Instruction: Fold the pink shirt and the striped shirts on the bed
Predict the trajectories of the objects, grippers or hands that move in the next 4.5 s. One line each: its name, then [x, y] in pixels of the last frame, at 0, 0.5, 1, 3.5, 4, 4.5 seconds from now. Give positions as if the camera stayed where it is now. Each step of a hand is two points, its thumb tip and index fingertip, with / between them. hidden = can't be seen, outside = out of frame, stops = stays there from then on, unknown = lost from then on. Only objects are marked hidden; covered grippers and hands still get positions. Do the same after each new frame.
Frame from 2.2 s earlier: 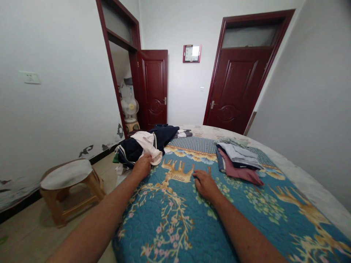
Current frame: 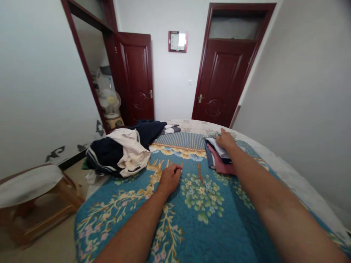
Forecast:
green striped shirt: [228, 138] [231, 141] [235, 144] [189, 162] [186, 172] [186, 163]
left hand: [179, 171]/[182, 170] [179, 171]/[183, 170] [187, 169]/[188, 166] [159, 156]/[160, 153] [162, 161]/[159, 153] [154, 157]/[155, 151]

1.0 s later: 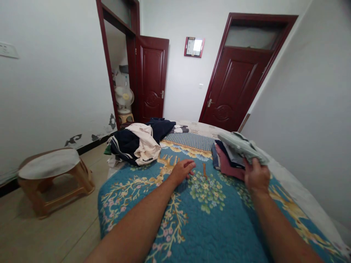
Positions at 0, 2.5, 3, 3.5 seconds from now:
green striped shirt: [242, 148] [197, 158] [194, 166] [195, 159]
left hand: [195, 163]/[196, 163] [171, 149]/[172, 147] [173, 154]/[171, 147] [167, 149]/[168, 145]
right hand: [251, 157]/[249, 151] [245, 168]/[243, 167] [216, 181]/[217, 175] [271, 175]/[271, 176]

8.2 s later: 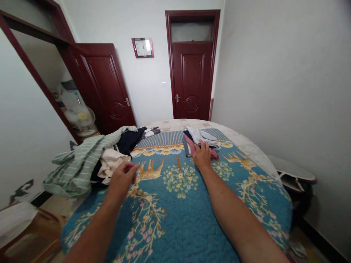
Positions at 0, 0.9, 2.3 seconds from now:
light grey shirt: [202, 137] [167, 163] [166, 172]
right hand: [196, 152]/[194, 145] [155, 176]/[151, 174] [161, 165]/[157, 156]

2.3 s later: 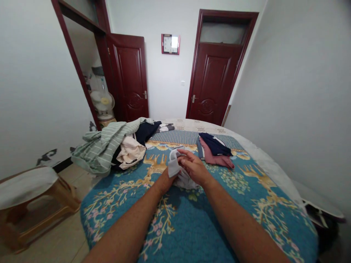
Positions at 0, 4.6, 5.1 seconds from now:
light grey shirt: [182, 170] [192, 166] [191, 168]
left hand: [180, 167]/[180, 160] [157, 157]/[155, 153] [164, 169]/[163, 165]
right hand: [180, 162]/[176, 152] [235, 151]/[236, 151] [224, 160]/[222, 157]

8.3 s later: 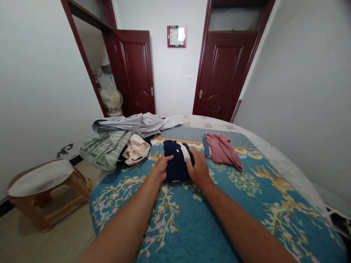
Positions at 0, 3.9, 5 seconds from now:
navy shirt with red and white stripes: [178, 160] [202, 160] [176, 116]
left hand: [175, 157]/[175, 152] [168, 153]/[163, 142] [172, 111]/[170, 102]
right hand: [189, 159]/[188, 151] [253, 146]/[247, 145] [208, 154]/[207, 154]

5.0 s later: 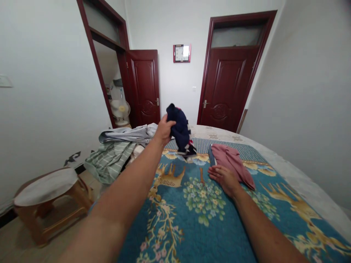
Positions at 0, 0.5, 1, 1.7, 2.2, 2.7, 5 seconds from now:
navy shirt with red and white stripes: [180, 130] [145, 133] [131, 127] [137, 138] stops
pink shirt: [231, 162] [231, 162] [231, 162] [231, 162] [234, 162] [245, 164] [191, 167]
left hand: [177, 123]/[175, 114] [147, 127]/[146, 125] [125, 120]/[126, 116] [132, 154]/[129, 140] [144, 169]/[143, 160] [196, 169]/[194, 169] [147, 155]/[155, 157]
right hand: [215, 169]/[214, 168] [214, 169]/[213, 169] [214, 170]/[213, 169] [224, 164]/[221, 166] [240, 167]/[242, 169] [224, 161]/[223, 157] [248, 165]/[246, 166]

